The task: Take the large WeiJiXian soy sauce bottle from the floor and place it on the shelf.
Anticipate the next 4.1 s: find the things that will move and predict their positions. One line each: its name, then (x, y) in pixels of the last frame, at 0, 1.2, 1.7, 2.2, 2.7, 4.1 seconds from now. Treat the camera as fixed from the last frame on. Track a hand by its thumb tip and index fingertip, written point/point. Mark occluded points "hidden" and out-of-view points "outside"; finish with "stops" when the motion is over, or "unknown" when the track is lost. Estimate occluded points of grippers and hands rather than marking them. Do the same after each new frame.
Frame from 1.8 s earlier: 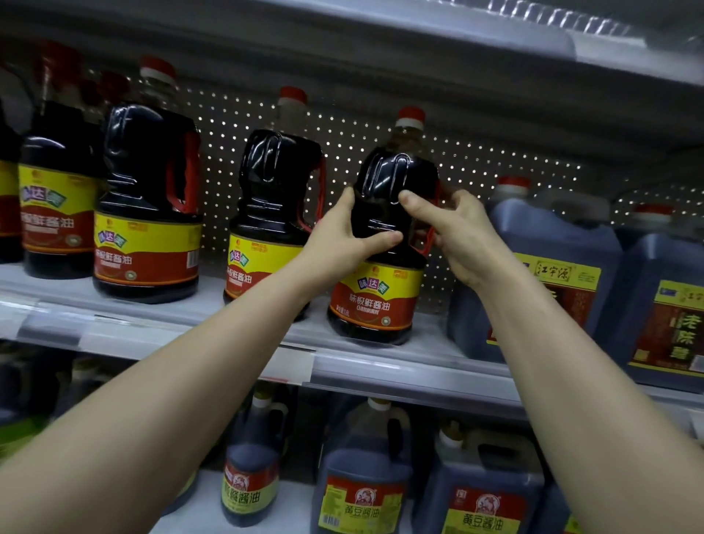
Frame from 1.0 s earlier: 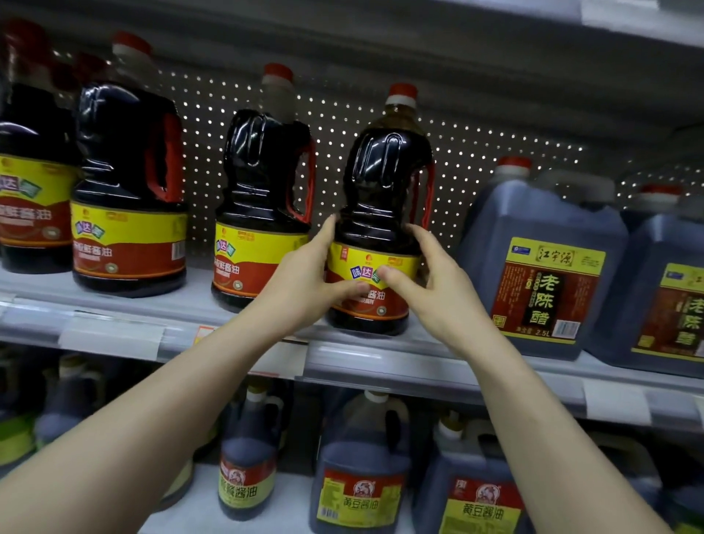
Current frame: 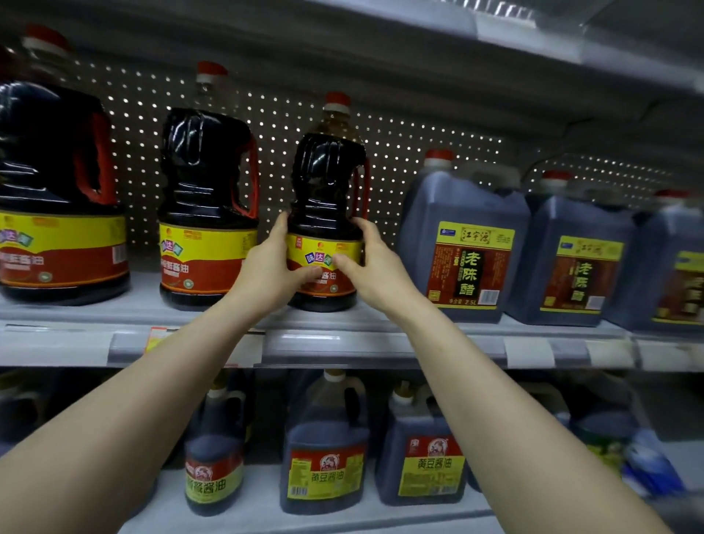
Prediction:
left hand: (321, 269)/(291, 208) (452, 404)/(440, 344) outside/(495, 496) outside outside outside
right hand: (336, 254)/(353, 214) (503, 394)/(483, 356) outside/(525, 497) outside outside outside

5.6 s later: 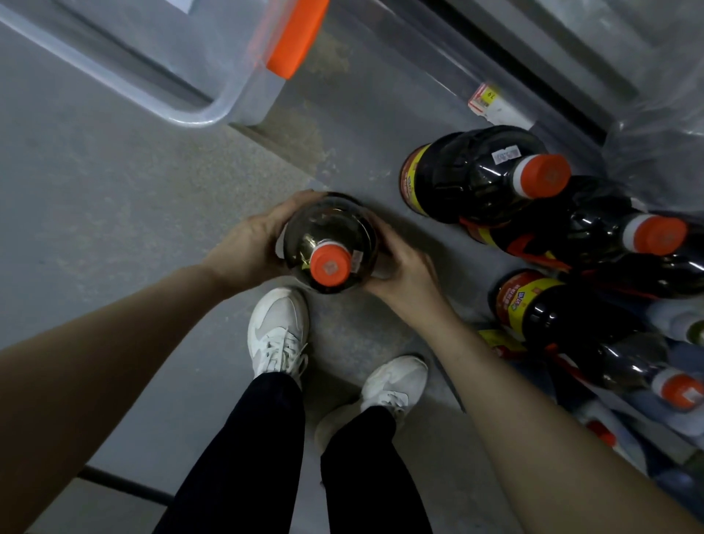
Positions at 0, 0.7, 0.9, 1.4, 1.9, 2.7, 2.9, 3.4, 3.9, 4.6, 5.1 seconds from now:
large soy sauce bottle with red handle: (329, 242) (348, 217) (352, 250) (498, 326) hidden hidden hidden hidden hidden hidden hidden
left hand: (318, 275)/(322, 197) (353, 238)/(337, 194) (355, 252)/(331, 218) (504, 291)/(423, 230) unknown
right hand: (349, 280)/(364, 213) (393, 194)/(381, 215) (396, 207)/(385, 241) (545, 299)/(509, 206) unknown

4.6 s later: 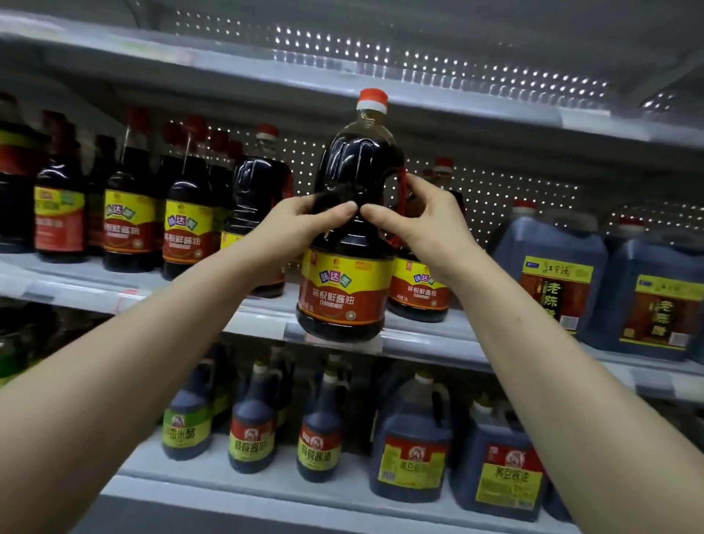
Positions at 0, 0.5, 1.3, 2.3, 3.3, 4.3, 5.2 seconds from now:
left hand: (353, 205)/(356, 206) (344, 194)/(346, 203) (345, 205)/(349, 209) (338, 279)/(315, 228) (339, 285)/(327, 250) (483, 485)/(472, 440) outside
right hand: (362, 208)/(379, 179) (355, 201)/(373, 179) (352, 209)/(372, 189) (342, 266)/(366, 225) (343, 270)/(366, 234) (510, 496)/(506, 452) outside

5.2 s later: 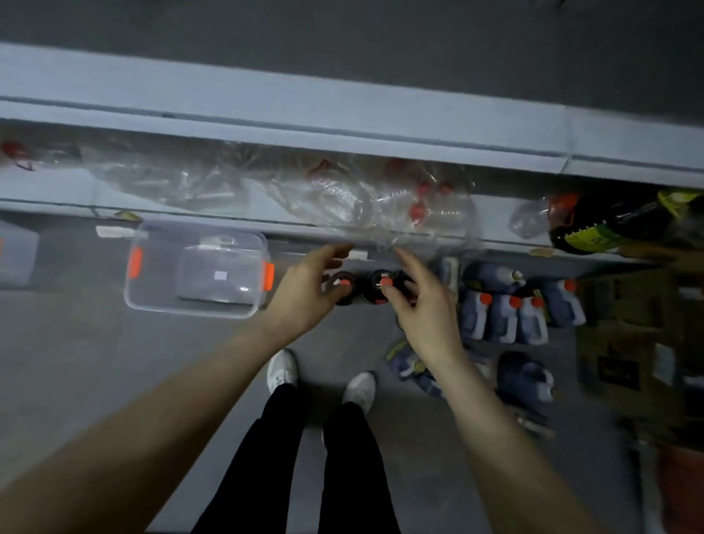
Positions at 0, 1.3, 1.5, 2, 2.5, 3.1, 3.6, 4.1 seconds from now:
large soy sauce bottle with red handle: (342, 288) (340, 290) (341, 289) (333, 301) (322, 304) (326, 299) (326, 293) (327, 269)
left hand: (347, 285)/(348, 245) (327, 304)/(328, 274) (331, 303)/(332, 273) (326, 317)/(326, 289) (320, 315)/(313, 297) (325, 306)/(319, 289) (328, 290)/(323, 277) (332, 261)/(325, 242)
right hand: (385, 285)/(396, 247) (331, 306)/(355, 290) (329, 302)/(355, 287) (322, 312)/(345, 296) (321, 304)/(328, 297) (327, 301)/(334, 287) (330, 286)/(341, 271) (329, 255)/(347, 231)

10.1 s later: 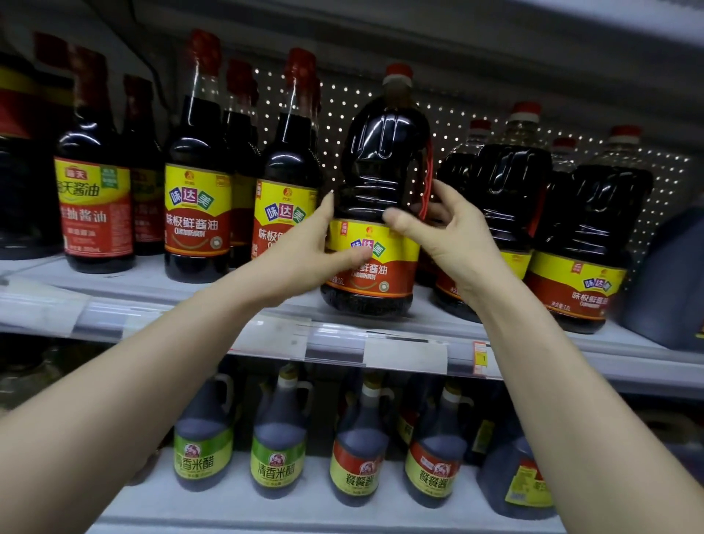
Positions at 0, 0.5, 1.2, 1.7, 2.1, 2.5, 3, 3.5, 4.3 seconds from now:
large soy sauce bottle with red handle: (381, 200) (385, 201) (387, 199) (387, 199) (387, 197) (395, 195) (395, 195) hidden hidden
left hand: (376, 249)/(350, 188) (376, 255)/(346, 198) (377, 255)/(350, 199) (379, 254)/(348, 199) (380, 256)/(354, 198) (444, 304)/(431, 254) (615, 510)/(583, 438) outside outside
right hand: (385, 211)/(408, 181) (386, 226)/(411, 186) (388, 234)/(406, 195) (391, 241)/(401, 205) (403, 249)/(421, 210) (461, 309)/(473, 258) (633, 509)/(617, 450) outside outside

